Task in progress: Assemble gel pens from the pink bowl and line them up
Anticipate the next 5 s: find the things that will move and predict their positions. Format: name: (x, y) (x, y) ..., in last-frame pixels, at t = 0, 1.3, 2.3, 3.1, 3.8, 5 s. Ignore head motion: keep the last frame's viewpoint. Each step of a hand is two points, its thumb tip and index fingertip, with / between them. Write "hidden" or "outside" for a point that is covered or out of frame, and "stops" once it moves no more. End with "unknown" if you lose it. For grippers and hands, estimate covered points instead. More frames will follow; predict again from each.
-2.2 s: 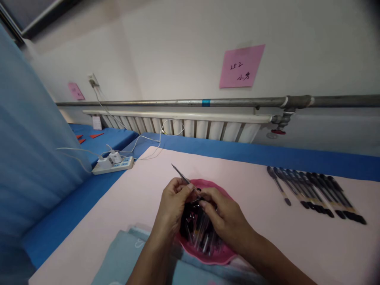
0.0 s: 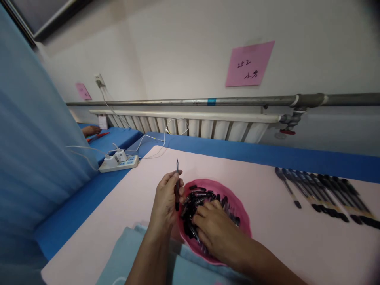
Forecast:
clear gel pen: (177, 186) (212, 199) (210, 201) (196, 192) (179, 186) (182, 187)
black pen grip: hidden (229, 175) (219, 186) (201, 180) (183, 172) (186, 172)
left hand: (181, 172)/(181, 172) (217, 193)/(214, 200) (215, 188)/(214, 194) (199, 179)/(202, 180) (183, 173)/(186, 175) (186, 174)/(189, 177)
right hand: (198, 229)/(194, 230) (231, 176)/(230, 171) (220, 186)/(220, 191) (222, 181)/(220, 184) (217, 200)/(215, 203) (199, 222)/(196, 224)

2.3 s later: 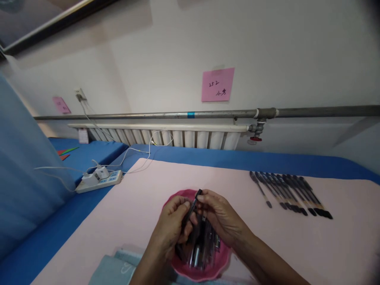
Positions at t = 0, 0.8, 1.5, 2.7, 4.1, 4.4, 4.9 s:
clear gel pen: (190, 212) (177, 204) (160, 200) (163, 201) (179, 217) (180, 217) (183, 216)
black pen grip: (198, 196) (181, 191) (164, 185) (166, 185) (189, 206) (190, 205) (193, 206)
left hand: (193, 199)/(194, 204) (178, 191)/(182, 191) (163, 186)/(167, 188) (166, 188)/(170, 190) (190, 203)/(190, 211) stops
right hand: (198, 196)/(199, 200) (200, 191)/(199, 193) (197, 210)/(195, 214) (182, 235)/(180, 239) (198, 194)/(199, 192) (198, 199)/(197, 192) (198, 199)/(197, 191)

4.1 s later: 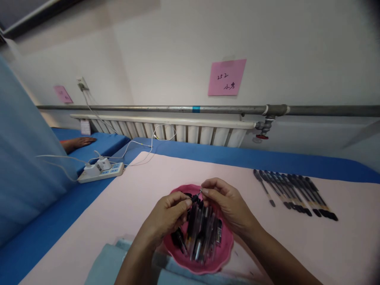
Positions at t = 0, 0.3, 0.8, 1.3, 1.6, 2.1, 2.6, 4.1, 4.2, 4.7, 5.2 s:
clear gel pen: (182, 211) (183, 211) (186, 210) (192, 211) (183, 202) (188, 204) (188, 209) (170, 199) (172, 198) (179, 207) (185, 210)
black pen grip: (193, 200) (194, 199) (196, 200) (202, 201) (188, 189) (195, 194) (196, 195) (178, 186) (179, 188) (190, 199) (194, 203)
silver pen tip cone: (201, 189) (201, 193) (202, 193) (207, 196) (191, 182) (199, 186) (200, 190) (182, 181) (183, 182) hidden hidden
clear pen cap with black clip: hidden hidden hidden hidden hidden hidden hidden (195, 250) (191, 243) (205, 188) (203, 199)
left hand: (194, 198)/(193, 206) (195, 199)/(193, 208) (196, 198)/(194, 205) (201, 198)/(196, 205) (189, 190)/(186, 199) (193, 192)/(189, 202) (195, 197)/(195, 207) (177, 189)/(176, 199) (178, 189)/(176, 200) (188, 201)/(187, 208) (191, 204)/(189, 215)
right hand: (203, 189)/(203, 187) (202, 194)/(201, 187) (203, 194)/(201, 186) (206, 181)/(193, 189) (208, 179)/(192, 183) (203, 187)/(195, 184) (200, 189)/(200, 194) (204, 245)/(195, 248) (203, 240)/(197, 246) (211, 186)/(208, 183) (206, 195)/(202, 190)

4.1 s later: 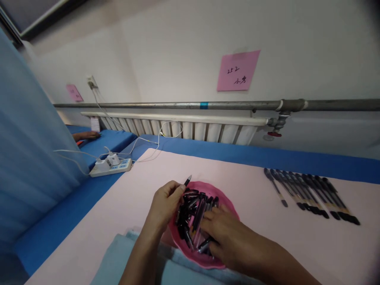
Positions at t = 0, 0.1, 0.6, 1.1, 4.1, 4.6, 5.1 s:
clear gel pen: (178, 195) (180, 194) (187, 203) (193, 206) hidden hidden hidden
black pen grip: (186, 183) (187, 184) (198, 196) (203, 199) hidden hidden hidden
clear pen cap with black clip: (204, 245) (199, 238) (213, 186) (211, 196) hidden hidden hidden
left hand: (185, 185)/(184, 195) (186, 186)/(184, 196) (196, 197)/(195, 204) (199, 200)/(198, 211) (226, 180)/(214, 178) (168, 170)/(168, 171) (180, 182)/(180, 184)
right hand: (212, 241)/(204, 244) (212, 236)/(206, 242) (220, 183)/(217, 181) (214, 192)/(211, 187) unknown

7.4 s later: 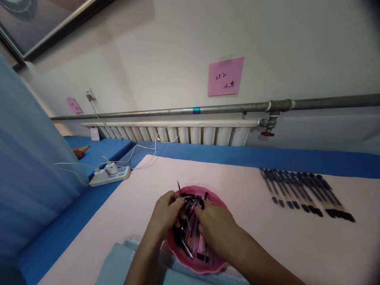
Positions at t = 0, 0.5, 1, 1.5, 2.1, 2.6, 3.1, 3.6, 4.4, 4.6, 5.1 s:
black ink refill: (180, 192) (180, 192) (181, 192) (160, 183) (160, 182) (160, 181) (161, 181) (156, 180) (174, 182) (182, 185) (161, 186)
clear pen barrel: hidden hidden hidden (188, 199) (186, 202) (186, 203) (186, 203) (189, 202) (189, 199) (188, 193) (165, 192)
left hand: (183, 198)/(182, 203) (183, 198)/(182, 204) (184, 198)/(182, 203) (167, 183)/(164, 186) (167, 181)/(163, 183) (167, 182)/(163, 183) (166, 180)/(164, 183) (163, 180)/(161, 182) (184, 188)/(183, 191) (192, 194)/(191, 197) (161, 180)/(161, 182)
right hand: (205, 224)/(198, 217) (203, 218)/(194, 214) (204, 219)/(195, 216) (199, 207)/(191, 206) (199, 212)/(191, 211) (199, 212)/(191, 213) (200, 213)/(192, 213) (199, 210)/(191, 212) (194, 205)/(187, 202) (193, 202)/(191, 199) (197, 195)/(196, 199)

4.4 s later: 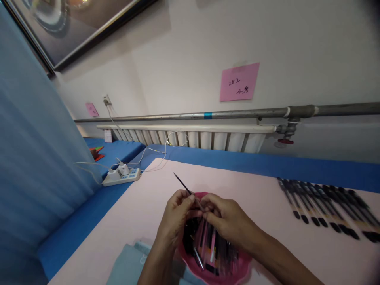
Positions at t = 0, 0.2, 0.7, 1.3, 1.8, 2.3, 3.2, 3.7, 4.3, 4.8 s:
pink bowl: (214, 240) (214, 240) (214, 240) (214, 240) (208, 235) (207, 226) stops
black ink refill: (186, 188) (194, 190) (173, 191) (164, 190) (170, 191) (174, 192) (180, 189) stops
clear pen barrel: (201, 206) (200, 200) (176, 196) (166, 198) (173, 198) (176, 201) (185, 196) (186, 195) (187, 194) (189, 197)
left hand: (196, 194)/(195, 197) (205, 201)/(203, 204) (173, 184)/(172, 187) (165, 183)/(166, 185) (172, 185)/(172, 187) (175, 186)/(175, 188) (186, 191)/(181, 187) (186, 190)/(182, 189) (190, 190)/(184, 192) (191, 191)/(185, 192)
right hand: (206, 212)/(200, 210) (205, 209)/(203, 206) (209, 202)/(208, 207) (216, 203)/(214, 207) (215, 211)/(211, 210) (220, 211)/(216, 211) (213, 202)/(207, 203) (210, 206)/(201, 206) (206, 202)/(199, 205) (205, 201)/(198, 201)

